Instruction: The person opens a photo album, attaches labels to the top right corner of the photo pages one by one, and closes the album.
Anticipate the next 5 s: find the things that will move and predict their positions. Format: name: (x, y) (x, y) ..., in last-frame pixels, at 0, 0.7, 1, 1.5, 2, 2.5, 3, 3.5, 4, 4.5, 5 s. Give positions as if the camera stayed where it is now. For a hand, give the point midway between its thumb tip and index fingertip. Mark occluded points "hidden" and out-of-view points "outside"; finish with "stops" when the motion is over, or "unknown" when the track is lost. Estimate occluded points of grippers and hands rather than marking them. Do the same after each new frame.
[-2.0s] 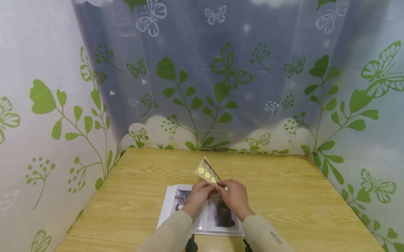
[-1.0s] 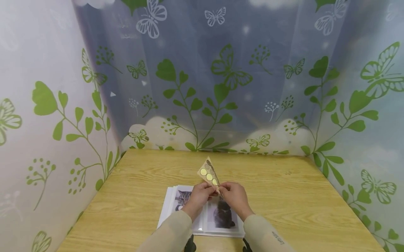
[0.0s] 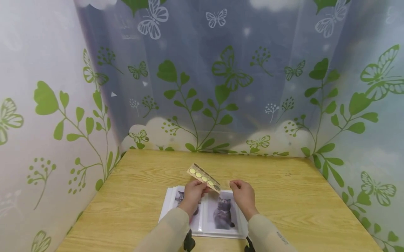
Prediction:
round brown label sticker: (229, 184) (227, 190) (225, 190) (223, 191) (217, 191) (211, 191) (207, 189) (203, 187) (202, 187) (198, 191) (197, 193)
left hand: (208, 180) (206, 181) (206, 180) (203, 193) (194, 205) (190, 210) stops
right hand: (229, 180) (230, 185) (228, 186) (225, 186) (220, 186) (214, 187) (210, 184) (206, 183) (203, 183) (199, 187) (198, 191)

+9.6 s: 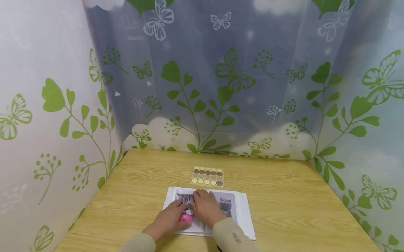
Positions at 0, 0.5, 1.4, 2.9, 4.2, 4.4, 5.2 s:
left hand: (190, 210) (190, 210) (190, 210) (184, 184) (196, 181) (196, 179) (195, 171)
right hand: (194, 193) (191, 197) (198, 197) (229, 185) (223, 185) (224, 184) (226, 180)

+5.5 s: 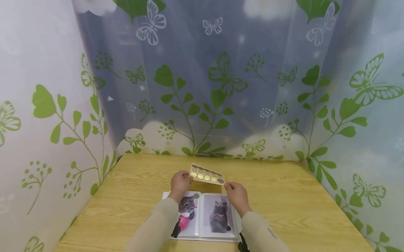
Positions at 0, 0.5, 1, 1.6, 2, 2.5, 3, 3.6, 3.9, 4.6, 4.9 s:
yellow sheet of round labels: (207, 174) (211, 178) (214, 185) (215, 184) (217, 187) (215, 190) (213, 188) (209, 184) (208, 183) stops
round brown label sticker: (220, 181) (223, 187) (225, 193) (226, 193) (224, 194) (224, 196) (222, 195) (221, 195) hidden hidden hidden
left hand: (192, 174) (194, 177) (197, 175) (211, 183) (217, 189) (218, 193) stops
right hand: (224, 181) (229, 181) (230, 189) (230, 190) (230, 190) (229, 193) (230, 192) (222, 193) stops

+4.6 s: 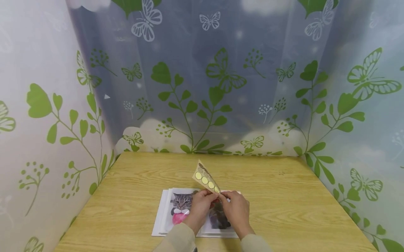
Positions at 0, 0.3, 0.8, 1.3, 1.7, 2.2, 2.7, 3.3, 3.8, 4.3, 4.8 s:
yellow sheet of round labels: (206, 178) (205, 179) (209, 179) (212, 180) (202, 180) (194, 179) (197, 179) stops
left hand: (218, 190) (218, 190) (218, 190) (217, 189) (210, 184) (201, 180) (205, 182) (209, 190) (210, 202) (218, 213) unknown
right hand: (219, 190) (220, 191) (223, 190) (230, 187) (234, 188) (236, 191) (237, 192) (237, 193) (235, 193) (233, 190) (233, 186)

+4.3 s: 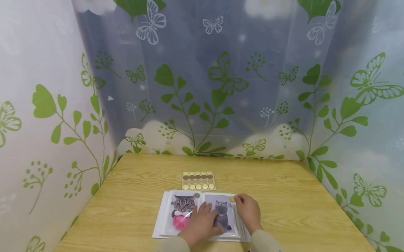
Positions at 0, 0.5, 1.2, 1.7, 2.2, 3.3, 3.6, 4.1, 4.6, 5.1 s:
right hand: (235, 193) (234, 189) (232, 188) (225, 192) (225, 193) (226, 193) (223, 198) (223, 201) (222, 199) (218, 197)

